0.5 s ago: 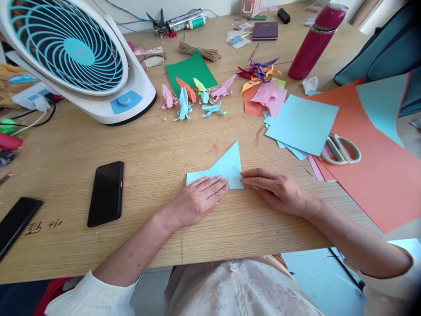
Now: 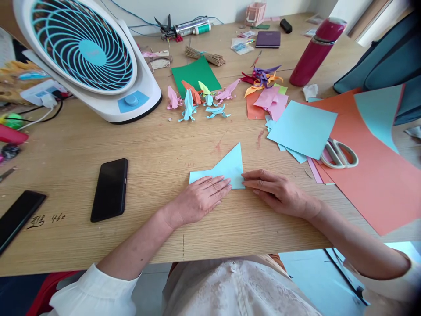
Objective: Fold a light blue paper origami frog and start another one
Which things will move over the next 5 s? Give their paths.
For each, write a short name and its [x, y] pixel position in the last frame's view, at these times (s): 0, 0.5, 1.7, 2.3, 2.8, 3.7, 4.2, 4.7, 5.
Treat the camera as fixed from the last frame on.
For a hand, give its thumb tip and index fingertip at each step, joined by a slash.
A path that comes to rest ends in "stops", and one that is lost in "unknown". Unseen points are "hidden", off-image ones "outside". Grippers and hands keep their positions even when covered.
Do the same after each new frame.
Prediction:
left hand: [219, 200]/[233, 189] [219, 200]/[234, 190] [232, 205]/[244, 186] [234, 207]/[244, 187] [235, 211]/[244, 189] [233, 205]/[239, 186] [194, 175]/[194, 172] [195, 184]/[196, 175] [195, 185]/[197, 180]
right hand: [259, 191]/[241, 187] [259, 192]/[243, 191] [254, 176]/[238, 167] [253, 176]/[237, 167] [254, 175]/[238, 168] [253, 190]/[236, 182] [252, 195]/[235, 186] [251, 197]/[233, 187] [252, 197]/[232, 190]

